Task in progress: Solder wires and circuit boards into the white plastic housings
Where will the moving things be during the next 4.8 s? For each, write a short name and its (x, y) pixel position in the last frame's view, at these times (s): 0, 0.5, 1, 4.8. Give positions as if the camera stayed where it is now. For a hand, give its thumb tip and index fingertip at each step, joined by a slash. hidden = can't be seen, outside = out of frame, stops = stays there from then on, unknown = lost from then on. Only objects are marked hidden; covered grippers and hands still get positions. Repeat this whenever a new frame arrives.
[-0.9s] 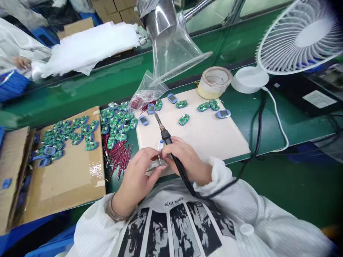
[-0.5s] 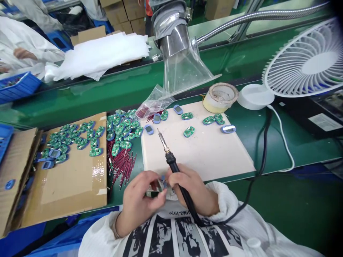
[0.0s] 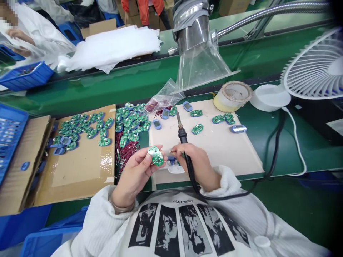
black soldering iron: (186, 151) (215, 180) (228, 194) hidden
small green circuit board: (156, 156) (149, 159) (142, 165) hidden
left hand: (154, 153)/(160, 147) (136, 153)/(152, 146) (151, 168)/(154, 160) unknown
right hand: (177, 153)/(176, 157) (199, 169)/(200, 171) (207, 174)/(207, 177) unknown

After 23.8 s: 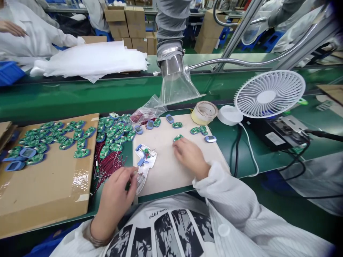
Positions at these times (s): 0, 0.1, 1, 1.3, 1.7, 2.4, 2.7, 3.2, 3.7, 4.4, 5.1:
white paper with wired blue parts: (144, 164) (144, 164) (149, 170) (150, 170) (150, 170) (150, 170) (150, 170) (150, 170) (159, 175) stops
small green circuit board: (178, 138) (178, 138) (168, 153) (169, 153) (171, 154) (171, 156) (171, 157) (171, 158) stops
left hand: (137, 175)/(139, 171) (136, 168)/(138, 166) (148, 150)/(150, 150) (150, 150)/(151, 150) (150, 151)/(151, 150) (149, 151)/(151, 150) (149, 151)/(150, 150) (149, 151)/(151, 150) (158, 155)/(159, 155) (163, 151)/(162, 155) (161, 150)/(160, 154)
right hand: (174, 149)/(171, 146) (176, 144)/(177, 137) (167, 160)/(166, 149) (169, 163)/(169, 147) (169, 162)/(165, 148) (173, 165)/(168, 150) (173, 165)/(168, 151) (170, 169)/(170, 153) (161, 155)/(160, 150) (164, 152)/(167, 149) (163, 161)/(163, 161)

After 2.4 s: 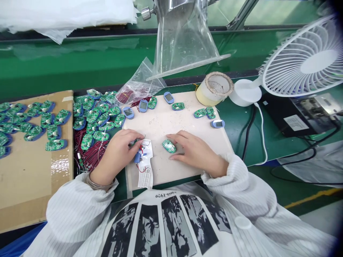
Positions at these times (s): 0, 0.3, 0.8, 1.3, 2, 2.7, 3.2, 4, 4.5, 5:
white paper with wired blue parts: (144, 162) (144, 162) (145, 162) (154, 169) (156, 169) (155, 170) (157, 170) (142, 182) (152, 180) (155, 179)
small green circuit board: (169, 146) (169, 147) (169, 148) (169, 150) (169, 154) (169, 154) (169, 154) (167, 152) (172, 149) (170, 149)
left hand: (142, 141)/(144, 139) (142, 141)/(144, 139) (142, 141)/(144, 139) (153, 146)/(155, 146) (159, 144)/(158, 147) (157, 141)/(155, 145) (160, 144)/(159, 148) (157, 157)/(153, 159) (169, 150)/(167, 155) (169, 152)/(168, 155)
right hand: (171, 156)/(166, 138) (171, 156)/(165, 139) (168, 160)/(168, 142) (156, 146)/(155, 140) (160, 144)/(164, 140) (159, 155)/(160, 154) (164, 148)/(163, 151) (168, 155)/(168, 149) (174, 152)/(173, 147) (173, 150)/(172, 151)

